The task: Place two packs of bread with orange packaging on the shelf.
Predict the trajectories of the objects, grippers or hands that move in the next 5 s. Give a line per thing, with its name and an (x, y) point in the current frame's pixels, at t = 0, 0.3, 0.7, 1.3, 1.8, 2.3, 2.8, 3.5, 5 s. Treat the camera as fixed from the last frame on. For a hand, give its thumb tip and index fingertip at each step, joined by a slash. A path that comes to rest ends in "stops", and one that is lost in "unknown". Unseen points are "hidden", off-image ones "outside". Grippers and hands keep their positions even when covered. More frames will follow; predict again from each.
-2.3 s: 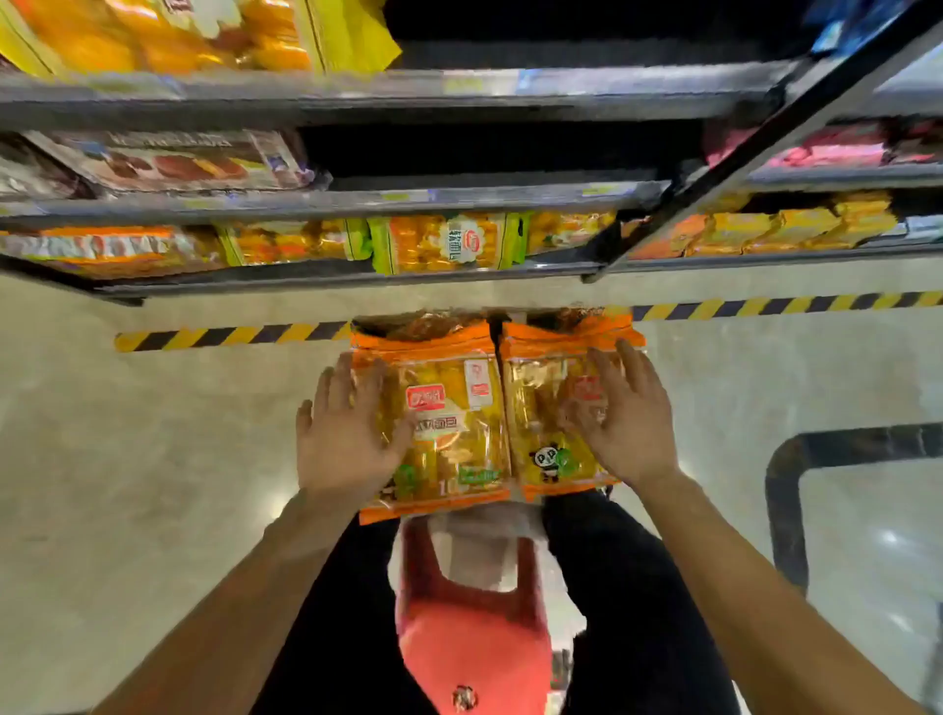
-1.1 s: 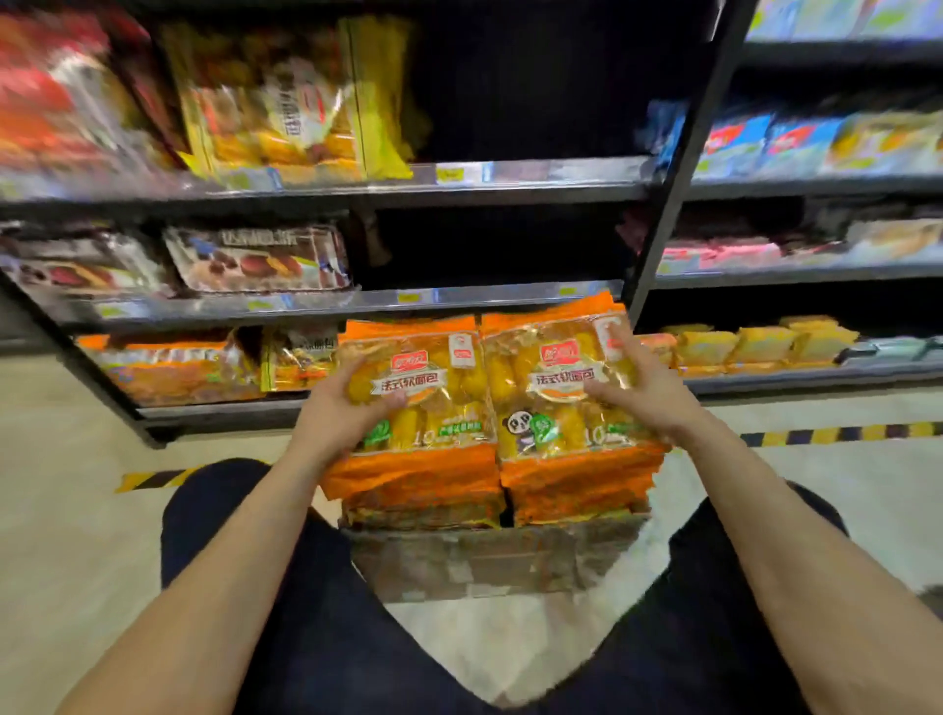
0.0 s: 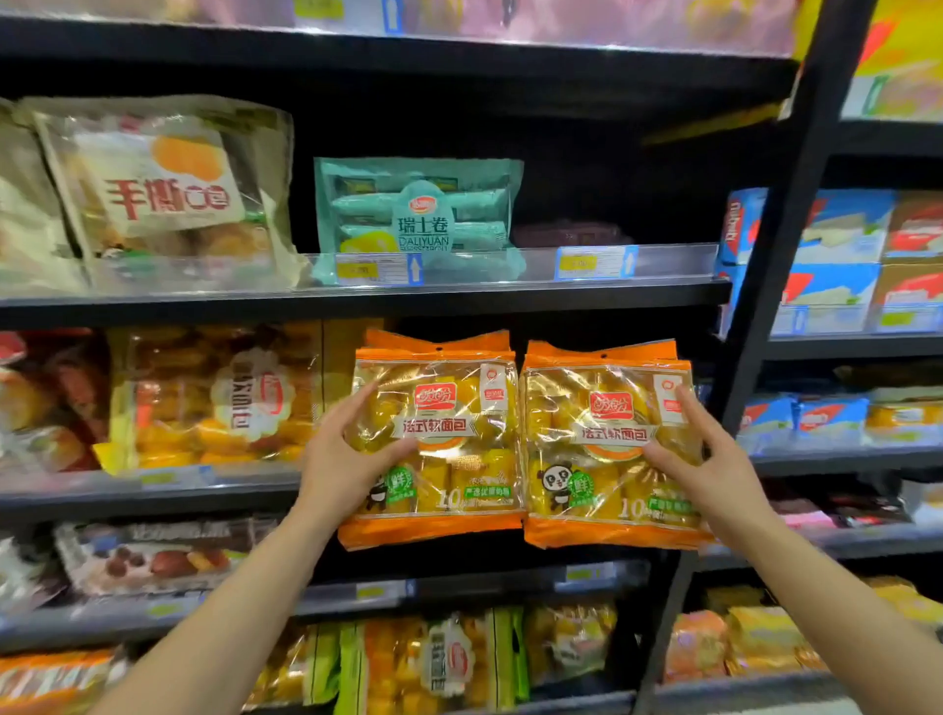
orange bread pack: (438, 439) (449, 370) (442, 347) (443, 345) (435, 355) (435, 355) (435, 355) (435, 355) hidden
orange bread pack: (611, 445) (589, 367) (541, 344) (533, 343) (541, 353) (541, 353) (541, 353) (541, 353) hidden
orange bread pack: outside outside outside outside outside outside outside outside (444, 372)
orange bread pack: outside outside outside outside outside outside outside outside (590, 373)
left hand: (418, 438)/(375, 374) (436, 357)/(404, 337) (437, 371)/(407, 324) (455, 369)/(424, 328) (454, 473)/(435, 409) outside outside outside (434, 365)/(389, 357)
right hand: (645, 448)/(675, 382) (606, 358)/(625, 330) (550, 378)/(575, 321) (546, 390)/(558, 366) (533, 487)/(560, 416) outside outside outside (595, 371)/(639, 351)

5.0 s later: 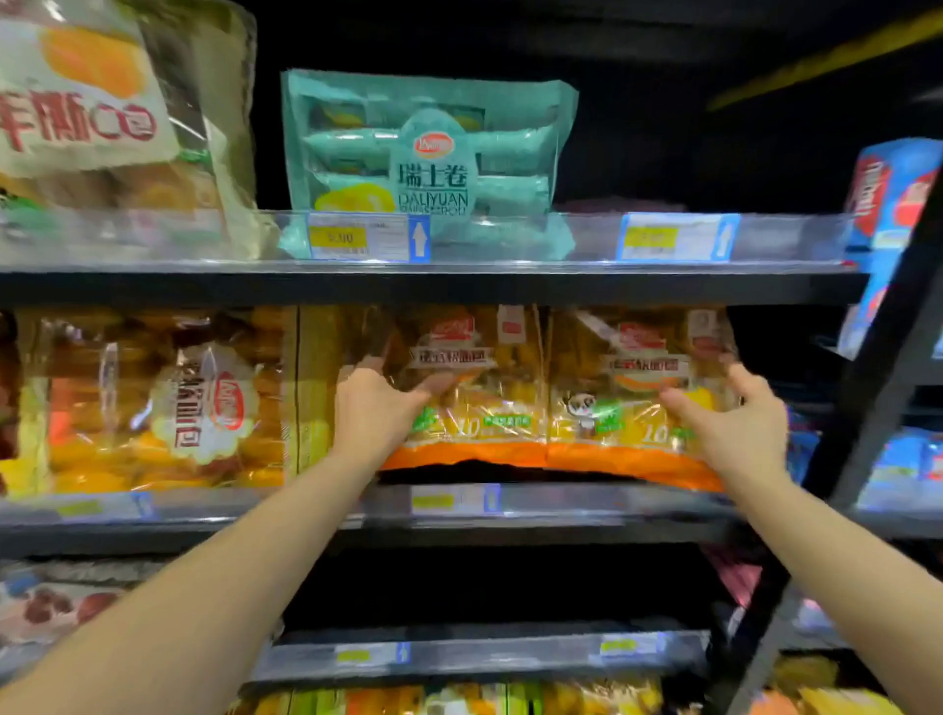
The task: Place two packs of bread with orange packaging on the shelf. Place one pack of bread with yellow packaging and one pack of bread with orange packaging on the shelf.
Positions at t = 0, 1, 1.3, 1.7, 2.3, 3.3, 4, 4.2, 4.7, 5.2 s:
orange bread pack: (457, 380) (451, 345) (454, 355) (451, 355) (451, 355) (451, 355) (451, 355) (451, 355) hidden hidden
orange bread pack: (641, 389) (583, 348) (584, 356) (591, 364) (591, 364) (591, 364) (591, 364) (591, 364) hidden hidden
yellow bread bag with tied top: hidden hidden hidden outside outside outside (420, 671) (438, 561) (462, 414) (453, 370)
orange bread pack: hidden hidden hidden hidden outside outside outside outside (651, 434) (588, 371)
left hand: (443, 372)/(388, 360) (464, 381)/(411, 319) (482, 411)/(446, 379) (481, 513)/(433, 382) outside outside outside outside/(278, 568) (464, 403)/(386, 347) (486, 386)/(415, 318)
right hand: (659, 389)/(715, 364) (572, 399)/(624, 333) (581, 420)/(626, 401) (603, 526)/(655, 406) outside outside outside outside (680, 441)/(721, 370) (569, 415)/(618, 370)

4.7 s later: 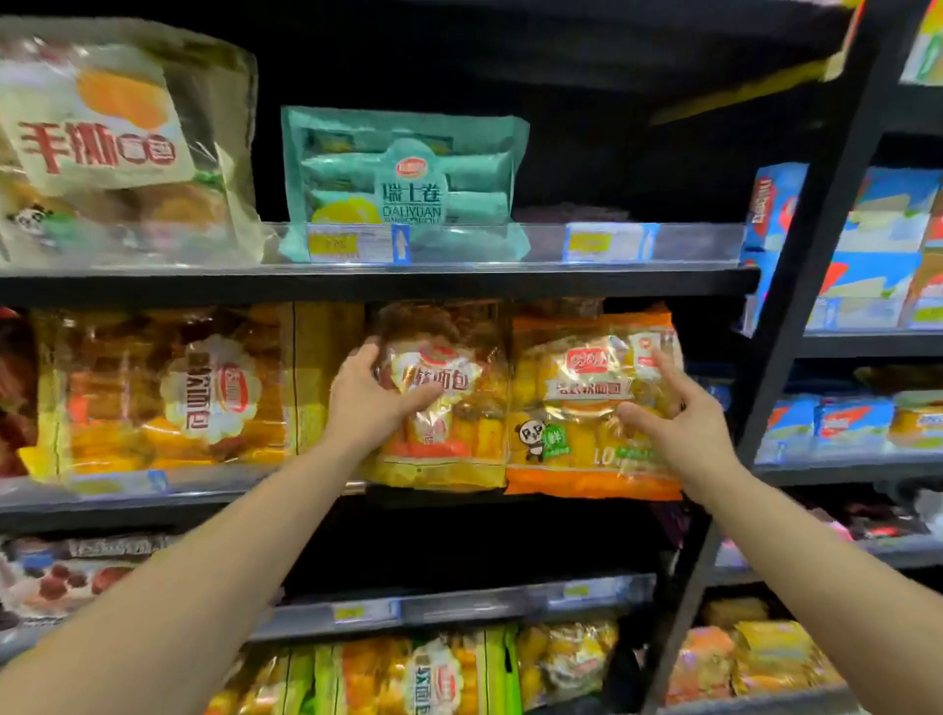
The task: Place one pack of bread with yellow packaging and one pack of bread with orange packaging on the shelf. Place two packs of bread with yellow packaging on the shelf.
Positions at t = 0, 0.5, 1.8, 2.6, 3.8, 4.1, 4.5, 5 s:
yellow bread bag with tied top: (439, 398) (430, 359) (427, 347) (427, 347) (427, 347) (427, 347) (427, 347) hidden
orange bread pack: (594, 402) (547, 356) (553, 347) (553, 347) (553, 347) (553, 347) (553, 347) hidden
yellow bread bag with tied top: outside outside outside outside outside (401, 703) (425, 470) (429, 363)
yellow bread bag with tied top: outside outside outside outside outside outside (614, 482) (572, 362)
left hand: (441, 381)/(372, 336) (459, 370)/(394, 311) (453, 576)/(394, 465) outside outside outside/(292, 620) (417, 489)/(336, 395) (401, 367)/(384, 376)
right hand: (616, 406)/(649, 349) (533, 394)/(575, 354) (529, 603)/(570, 480) outside outside outside/(735, 695) (634, 548)/(690, 442) (582, 376)/(620, 328)

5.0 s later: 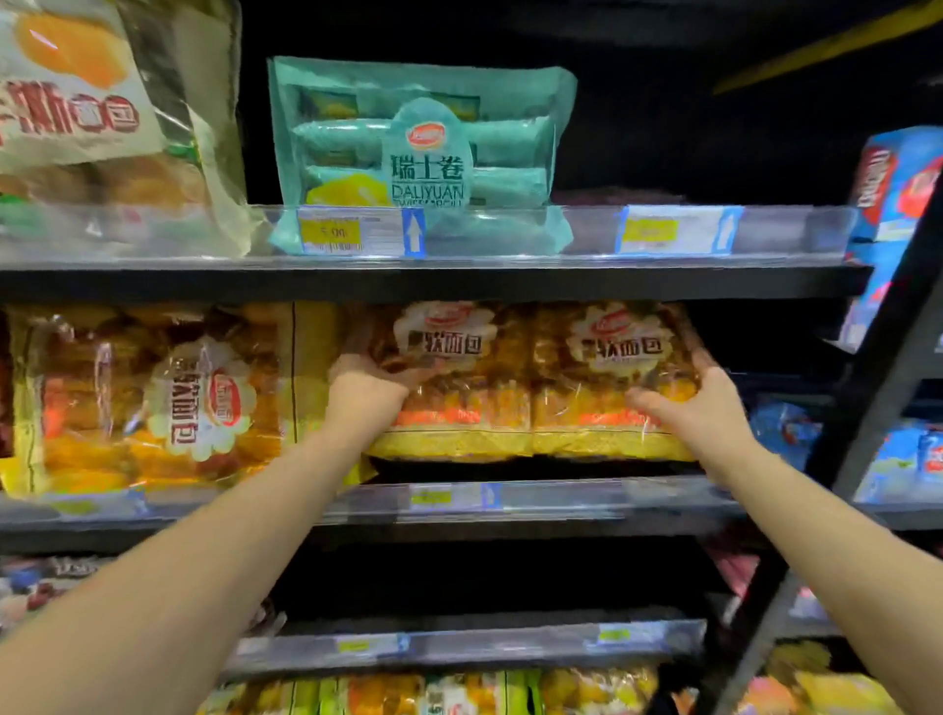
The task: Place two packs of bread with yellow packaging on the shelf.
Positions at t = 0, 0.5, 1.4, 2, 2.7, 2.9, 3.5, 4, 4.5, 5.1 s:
yellow bread bag with tied top: (616, 374) (604, 386) (599, 383) (599, 383) (599, 383) (599, 383) (599, 383) (599, 383) hidden hidden
yellow bread bag with tied top: outside outside outside outside outside outside outside outside (426, 480) (445, 375)
yellow bread bag with tied top: outside outside outside outside outside outside outside outside (669, 487) (610, 376)
left hand: (417, 378)/(397, 388) (488, 448)/(472, 356) (500, 553)/(452, 433) outside outside outside outside outside (429, 507)/(364, 391) (443, 366)/(396, 330)
right hand: (630, 393)/(677, 337) (562, 439)/(592, 366) (576, 546)/(611, 439) outside outside outside outside outside (686, 532)/(739, 432) (618, 382)/(664, 350)

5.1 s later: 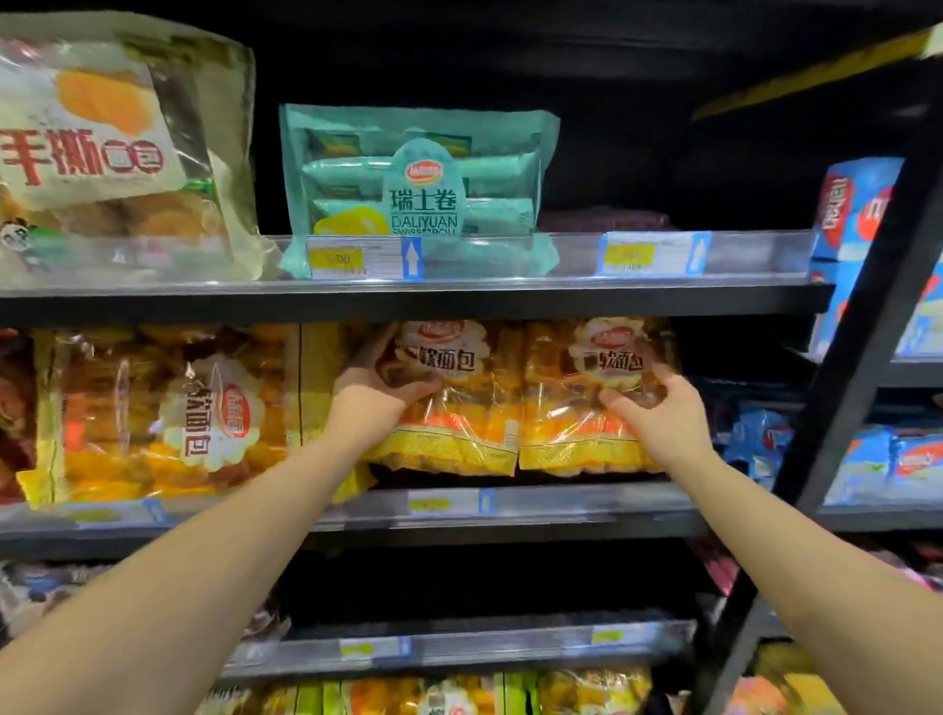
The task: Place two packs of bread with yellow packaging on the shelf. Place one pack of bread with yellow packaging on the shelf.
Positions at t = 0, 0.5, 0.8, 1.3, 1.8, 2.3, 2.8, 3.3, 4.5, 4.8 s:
yellow bread bag with tied top: (442, 386) (439, 411) (439, 398) (438, 405) (436, 417) stops
yellow bread bag with tied top: (598, 386) (604, 414) (595, 400) stops
wide yellow bread pack: outside outside outside outside outside outside outside outside outside (448, 670)
left hand: (440, 379)/(395, 345) (471, 483)/(454, 392) (481, 446)/(464, 354) (479, 450)/(458, 385) (496, 618)/(445, 464) outside outside outside outside/(331, 704) (414, 709)/(360, 588)
right hand: (604, 392)/(648, 362) (570, 476)/(599, 391) (533, 450)/(575, 379) (567, 452)/(586, 395) (582, 620)/(636, 484) outside outside outside outside (505, 702)/(545, 600)

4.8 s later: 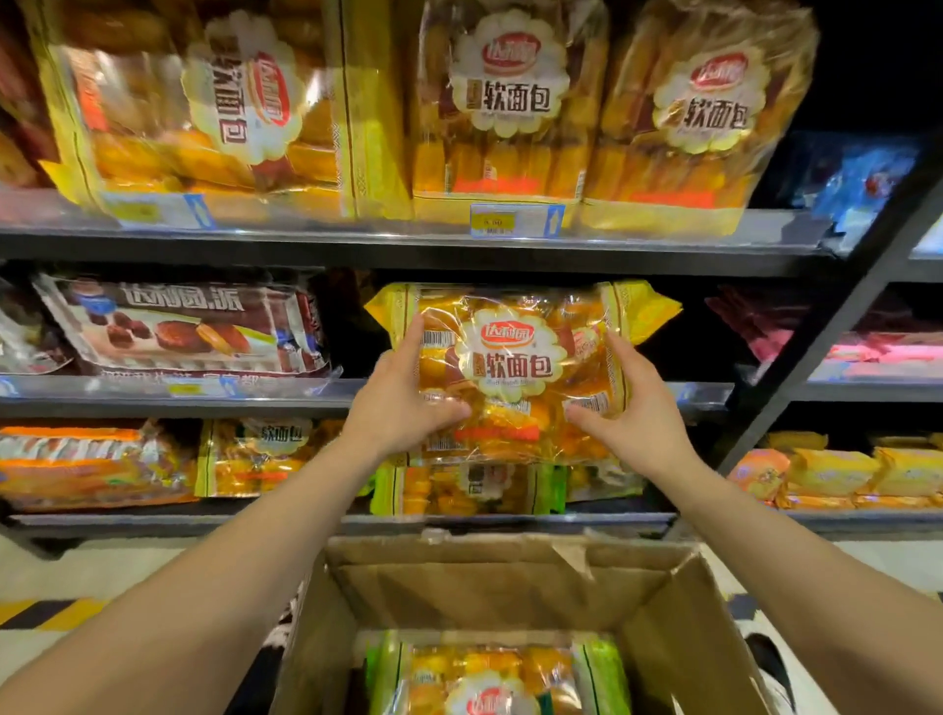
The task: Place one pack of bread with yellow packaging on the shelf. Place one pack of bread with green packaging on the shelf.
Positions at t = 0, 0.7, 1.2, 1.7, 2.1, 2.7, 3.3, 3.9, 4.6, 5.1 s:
wide yellow bread pack: (511, 372) (501, 304) (506, 273) (508, 263) (516, 294) stops
green bread pack: (498, 690) (498, 690) (498, 690) (498, 690) (498, 690) (498, 690) (498, 690) outside (499, 614) (525, 432)
left hand: (477, 405)/(418, 307) (471, 344)/(444, 262) (470, 307)/(451, 238) (473, 295)/(452, 232) (491, 324)/(462, 261) (493, 542)/(455, 426) outside/(440, 603) outside/(400, 676) outside/(405, 632) (489, 580)/(410, 425)
right hand: (564, 402)/(609, 322) (535, 342)/(571, 270) (534, 310)/(572, 247) (535, 303)/(571, 243) (540, 329)/(573, 266) (563, 542)/(606, 434) outside/(606, 617) outside/(593, 678) outside/(631, 620) (621, 566)/(691, 443)

